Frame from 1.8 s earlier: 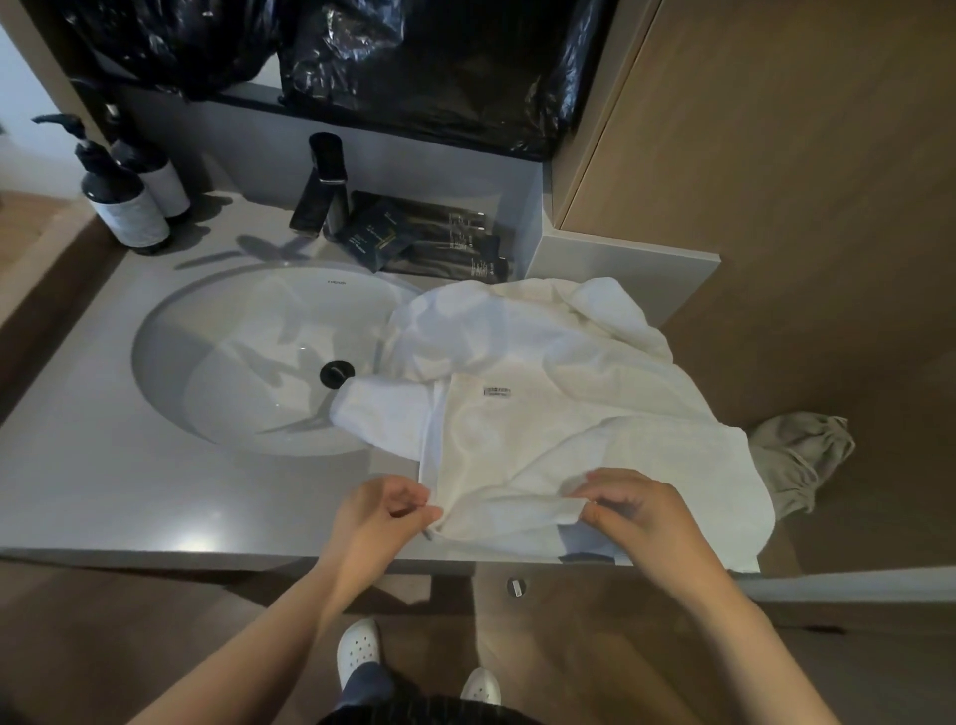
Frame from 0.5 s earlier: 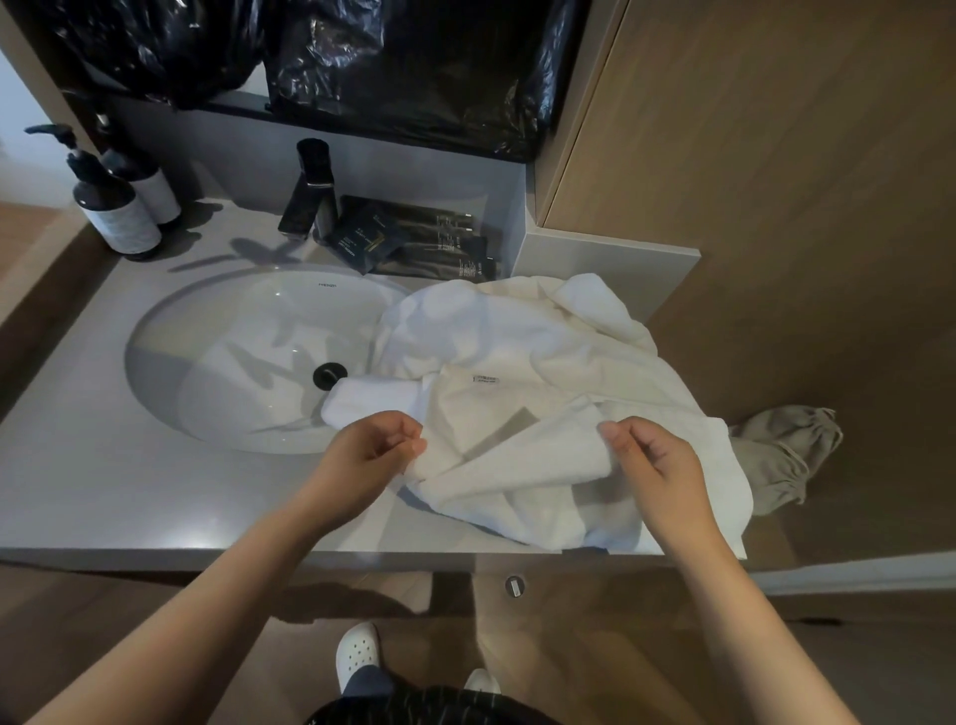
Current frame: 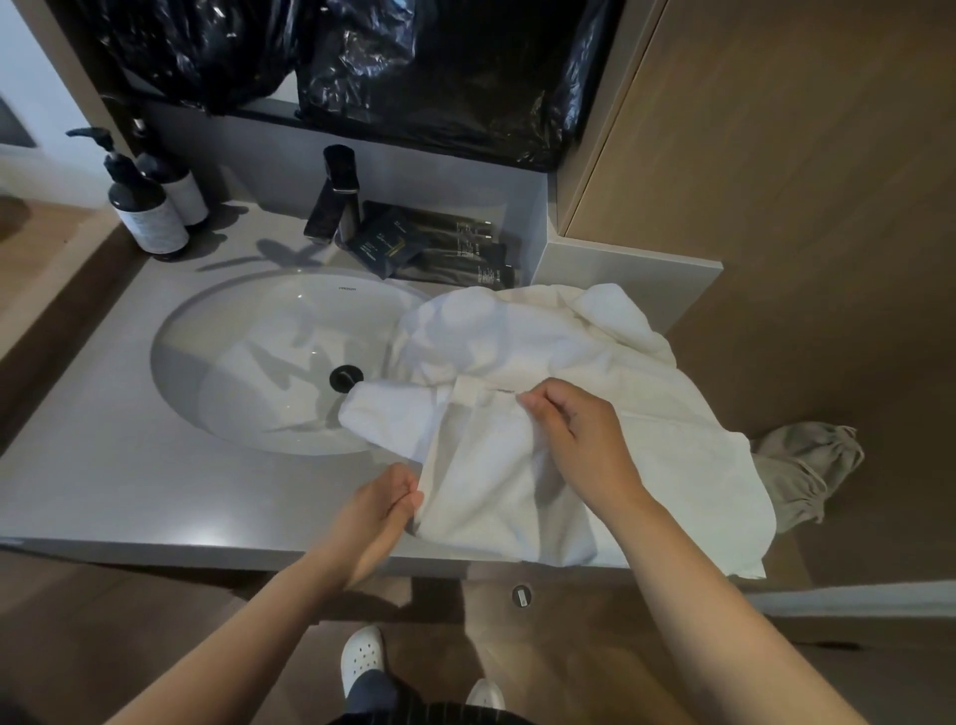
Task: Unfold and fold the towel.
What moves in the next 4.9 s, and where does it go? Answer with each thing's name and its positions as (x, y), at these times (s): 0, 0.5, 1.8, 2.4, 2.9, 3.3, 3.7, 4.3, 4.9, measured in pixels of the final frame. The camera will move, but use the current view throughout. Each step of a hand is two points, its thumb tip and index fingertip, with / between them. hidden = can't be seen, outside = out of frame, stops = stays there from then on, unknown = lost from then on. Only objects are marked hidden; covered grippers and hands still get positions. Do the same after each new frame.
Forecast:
small white terry towel: (553, 493) (554, 489) (573, 490) (581, 489) (578, 491) (567, 494) (578, 493) (606, 502) (636, 496)
left hand: (419, 488)/(416, 500) (431, 501)/(425, 520) (451, 488)/(443, 498) (446, 408)/(433, 430) (459, 404)/(427, 415) (463, 395)/(452, 422) (507, 429)/(495, 386) (532, 436)/(518, 391) (606, 446)/(583, 423)
right hand: (524, 394)/(531, 426) (494, 375)/(501, 398) (521, 399)/(536, 422) (564, 403)/(588, 431) (563, 397)/(573, 421) (526, 421)/(546, 418) (594, 427)/(604, 403) (694, 460)/(720, 436) (742, 441)/(741, 460)

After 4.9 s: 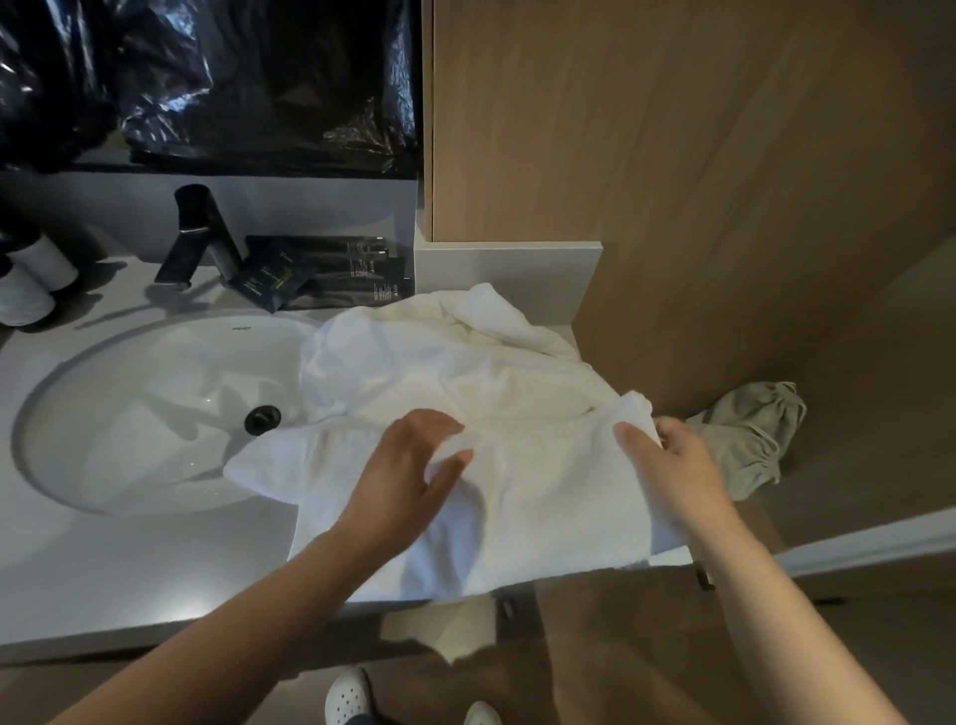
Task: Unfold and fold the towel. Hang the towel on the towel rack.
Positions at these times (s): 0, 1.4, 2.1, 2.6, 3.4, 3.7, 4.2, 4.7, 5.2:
small white terry towel: (515, 501) (346, 420) (446, 411) (764, 388) outside hidden hidden hidden hidden
left hand: (469, 454)/(455, 432) (318, 290)/(315, 271) outside/(442, 25) unknown
right hand: (620, 424)/(623, 443) (413, 255)/(400, 256) (686, 207)/(633, 196) outside unknown

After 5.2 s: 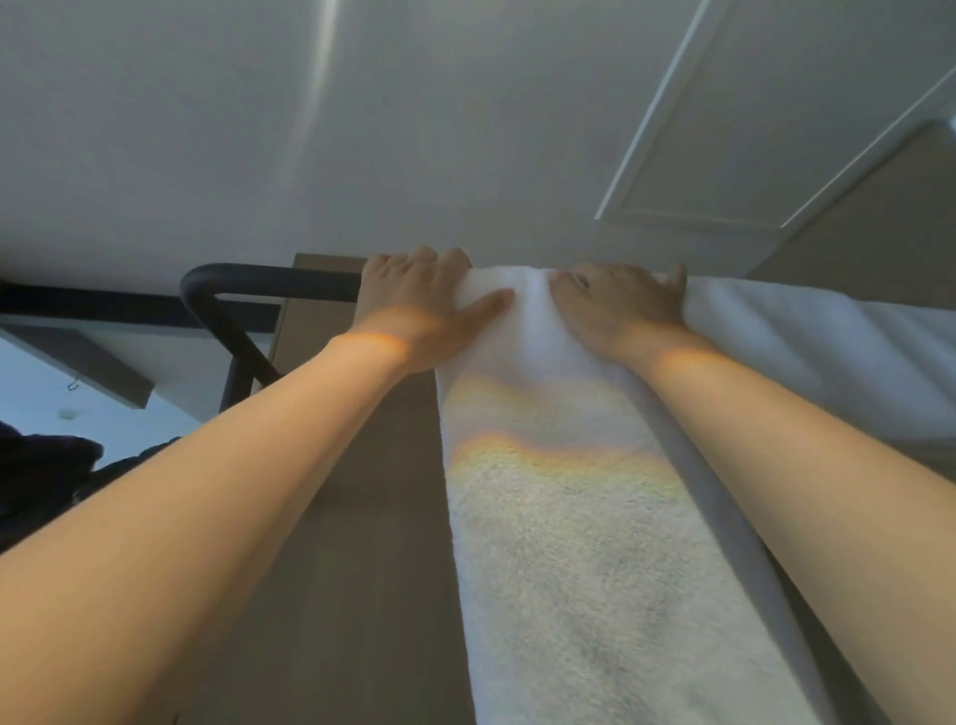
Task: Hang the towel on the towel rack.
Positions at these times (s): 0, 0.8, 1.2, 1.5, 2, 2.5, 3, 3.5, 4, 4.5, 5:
small white terry towel: (590, 523) (556, 500) (522, 472) (525, 453) (534, 422) (563, 395) (541, 405) (535, 403) (537, 394) (536, 360) (533, 371)
left hand: (503, 290)/(461, 277) (453, 319)/(420, 323) (446, 313)/(436, 345) (447, 307)/(436, 339) (443, 264)/(399, 270) (463, 244)/(439, 245) (451, 248)/(437, 254) (470, 288)/(437, 309) (459, 277)/(410, 267) (457, 242)/(430, 253) (481, 268)/(409, 235)
right hand: (567, 269)/(571, 289) (550, 260)/(564, 292) (563, 278)/(583, 295) (610, 317)/(621, 291) (618, 283)/(629, 324) (607, 274)/(609, 283) (546, 275)/(570, 299) (553, 264)/(576, 295) (612, 302)/(603, 335) (596, 260)/(597, 261) (564, 287)/(596, 290)

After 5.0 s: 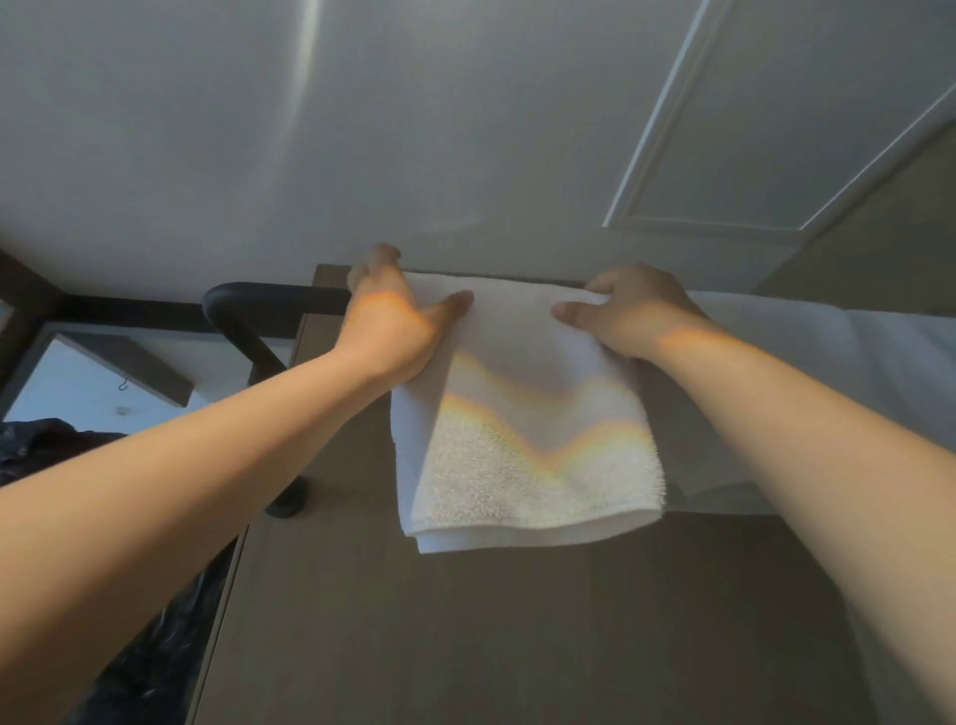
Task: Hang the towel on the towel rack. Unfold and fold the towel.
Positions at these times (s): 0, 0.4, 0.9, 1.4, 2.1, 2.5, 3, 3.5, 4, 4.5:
small white terry towel: (523, 381) (513, 374) (505, 354) (492, 364) (484, 373) (482, 374) (483, 374) (476, 374) (494, 381) (486, 386)
left hand: (469, 284)/(405, 253) (469, 348)/(433, 354) (462, 269)/(419, 287) (449, 357)/(434, 387) (430, 427)/(435, 434) (433, 424)/(430, 452) (418, 401)/(417, 439) (428, 374)/(415, 389) (454, 378)/(444, 389) (434, 415)/(430, 435)
right hand: (552, 300)/(588, 301) (560, 358)/(596, 337) (579, 304)/(593, 308) (574, 328)/(582, 340) (554, 426)/(551, 448) (555, 432)/(545, 431) (553, 434)/(583, 498) (532, 373)/(547, 340) (477, 286)/(515, 294) (502, 358)/(516, 327)

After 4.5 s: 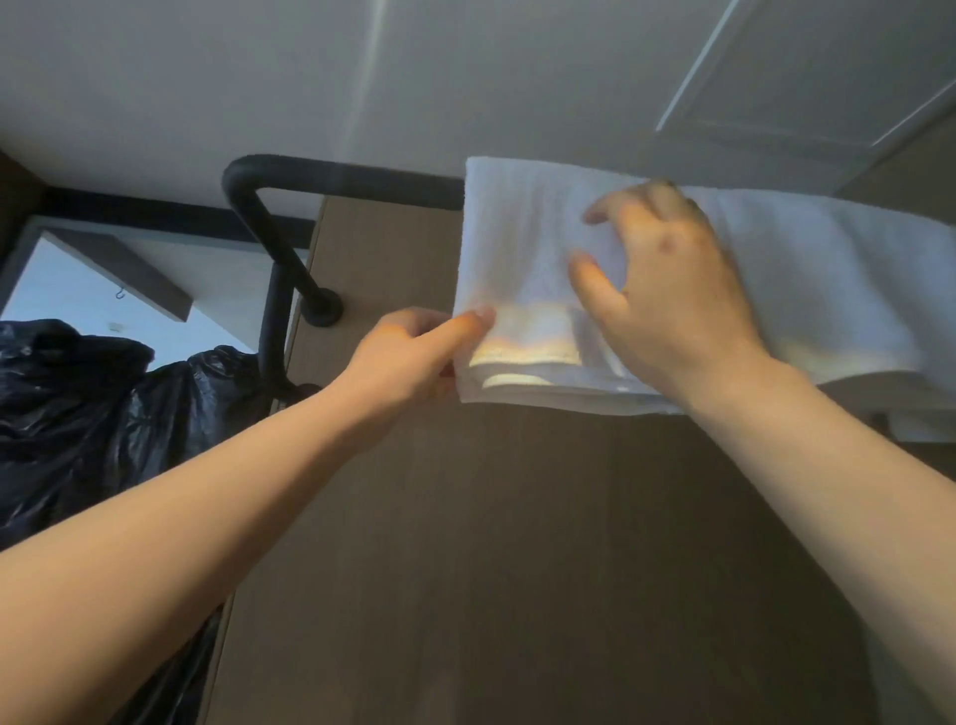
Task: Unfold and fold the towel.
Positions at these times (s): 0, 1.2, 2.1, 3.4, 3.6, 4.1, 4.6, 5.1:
left hand: (496, 312)/(482, 338) outside outside outside unknown
right hand: (578, 250)/(591, 218) outside outside outside outside outside outside outside

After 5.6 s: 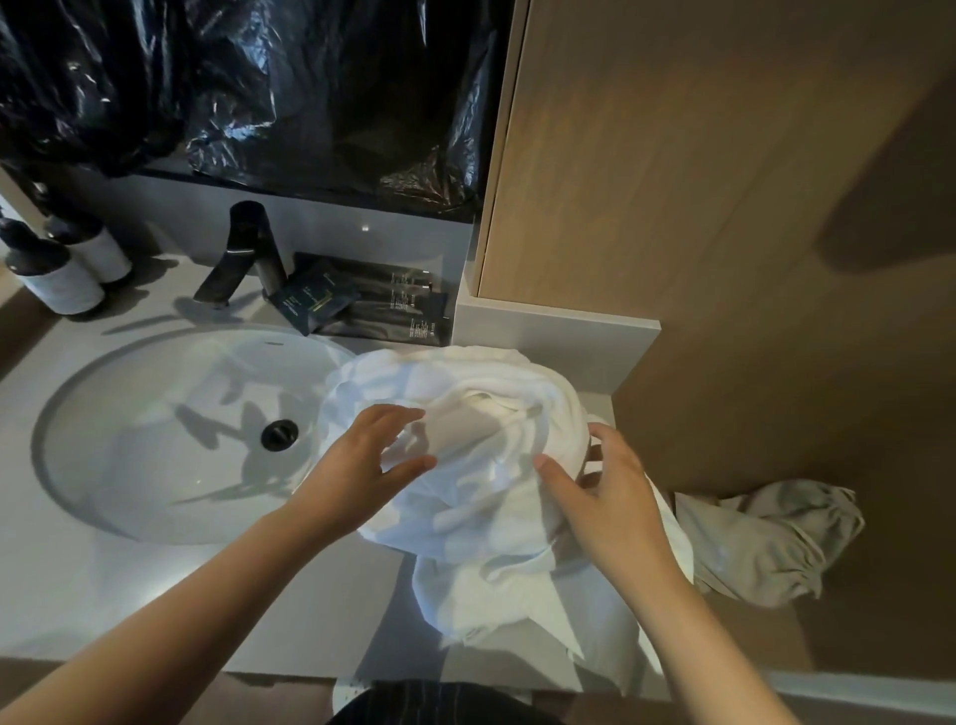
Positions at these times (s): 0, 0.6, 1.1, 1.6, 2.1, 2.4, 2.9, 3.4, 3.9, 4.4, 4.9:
large white towel: (485, 471) (506, 456) (507, 465) (505, 476) (533, 437) (545, 435) (529, 469) (525, 484) (572, 353) (578, 283) (573, 273)
left hand: (431, 460)/(423, 414) (399, 408)/(391, 425) (432, 452)/(420, 464) (434, 418)/(416, 381) (409, 358)/(402, 381) (415, 336)/(410, 361) (431, 376)/(430, 389) (410, 327)/(406, 346) (482, 37)/(485, 75) outside outside
right hand: (538, 452)/(571, 422) (586, 328)/(561, 348) (597, 360)/(619, 339) (560, 433)/(618, 414) (631, 339)/(631, 318) (654, 332)/(670, 286) (527, 402)/(527, 363) (610, 374)/(622, 404) outside outside outside

